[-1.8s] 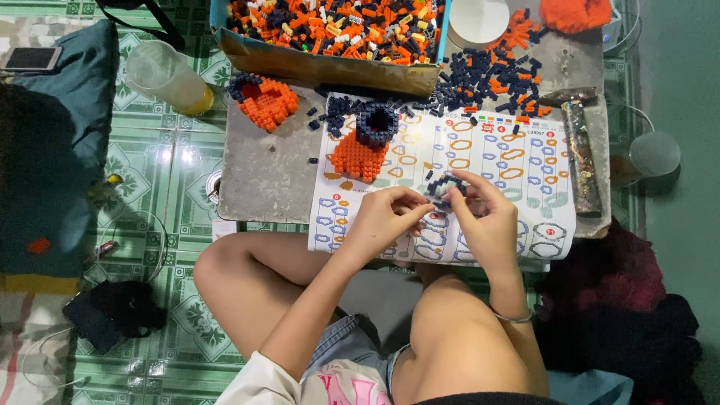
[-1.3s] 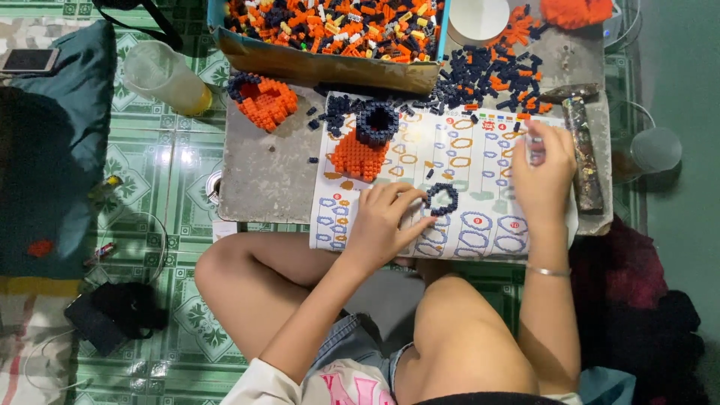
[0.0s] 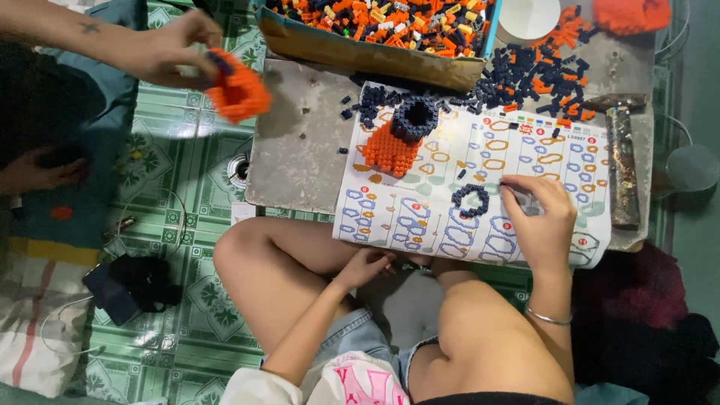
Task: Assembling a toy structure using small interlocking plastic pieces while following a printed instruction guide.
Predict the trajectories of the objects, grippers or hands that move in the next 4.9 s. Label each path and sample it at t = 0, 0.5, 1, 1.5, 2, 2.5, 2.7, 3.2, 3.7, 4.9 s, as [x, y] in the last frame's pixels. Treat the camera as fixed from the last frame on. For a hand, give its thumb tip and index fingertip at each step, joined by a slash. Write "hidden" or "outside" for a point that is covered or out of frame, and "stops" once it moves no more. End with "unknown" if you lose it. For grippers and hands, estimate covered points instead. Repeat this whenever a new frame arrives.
small dark blue brick: [502, 183] [502, 184] [500, 183] [500, 184] [500, 184] [500, 185] [500, 184] [498, 185] [517, 174] [520, 175]
small dark blue brick: [462, 173] [462, 173] [462, 173] [462, 173] [462, 173] [462, 173] [462, 173] [462, 173] [462, 173] [471, 208]
left hand: [394, 258]/[397, 262] [391, 260]/[398, 260] [392, 260]/[398, 262] [392, 260]/[398, 262] [392, 261]/[397, 261] [392, 260]/[397, 261] [392, 260]/[398, 262] [392, 260]/[398, 261] [393, 259]/[398, 261] [433, 289]/[440, 284]
right hand: [504, 189]/[503, 181] [504, 195]/[513, 176] [504, 193]/[504, 181] [504, 193]/[505, 181] [505, 192]/[503, 182] [504, 193]/[503, 183] [504, 192]/[503, 183] [502, 193]/[502, 182] [519, 186]/[521, 170] [480, 210]/[477, 207]

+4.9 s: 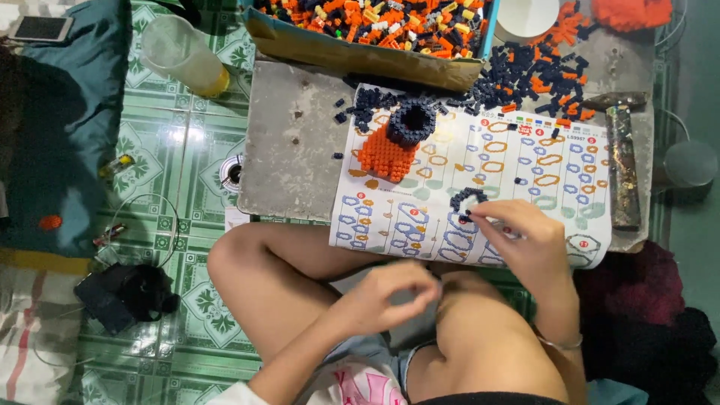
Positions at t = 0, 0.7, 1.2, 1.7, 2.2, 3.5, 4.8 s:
dark blue brick ring: [468, 204] [464, 205] [463, 204] [463, 204] [463, 204] [449, 207] [446, 209]
small dark blue brick: [468, 213] [498, 217] [496, 220] [496, 216] [492, 215] hidden hidden
left hand: [430, 297]/[437, 292] [450, 218]/[457, 210] [454, 263]/[455, 256] [395, 266]/[395, 260] [395, 267]/[400, 267] [397, 265]/[401, 267] [347, 235]/[349, 229]
right hand: [477, 216]/[473, 213] [499, 220]/[504, 213] [497, 225]/[498, 214] [490, 226]/[498, 219] [498, 224]/[501, 214] [451, 225]/[449, 186] [443, 225]/[454, 190]

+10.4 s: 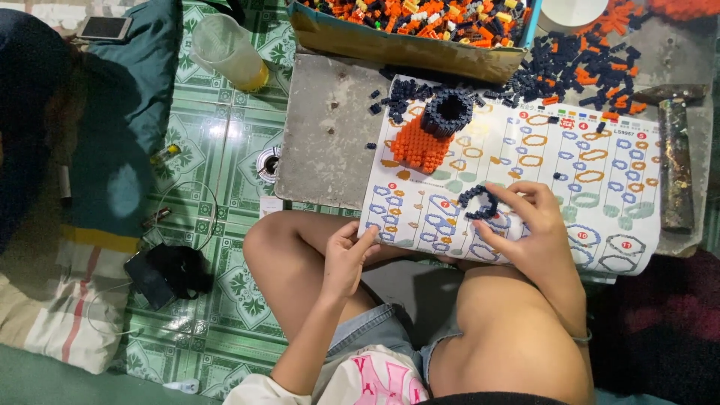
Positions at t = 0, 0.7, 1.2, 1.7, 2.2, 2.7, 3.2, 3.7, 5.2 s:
right hand: [478, 223]/[488, 185] [476, 222]/[483, 187] [475, 224]/[480, 189] [474, 224]/[477, 189] [475, 223]/[477, 190] [475, 223]/[475, 192] [477, 222]/[472, 193] [469, 223]/[470, 194] [472, 225]/[466, 202]

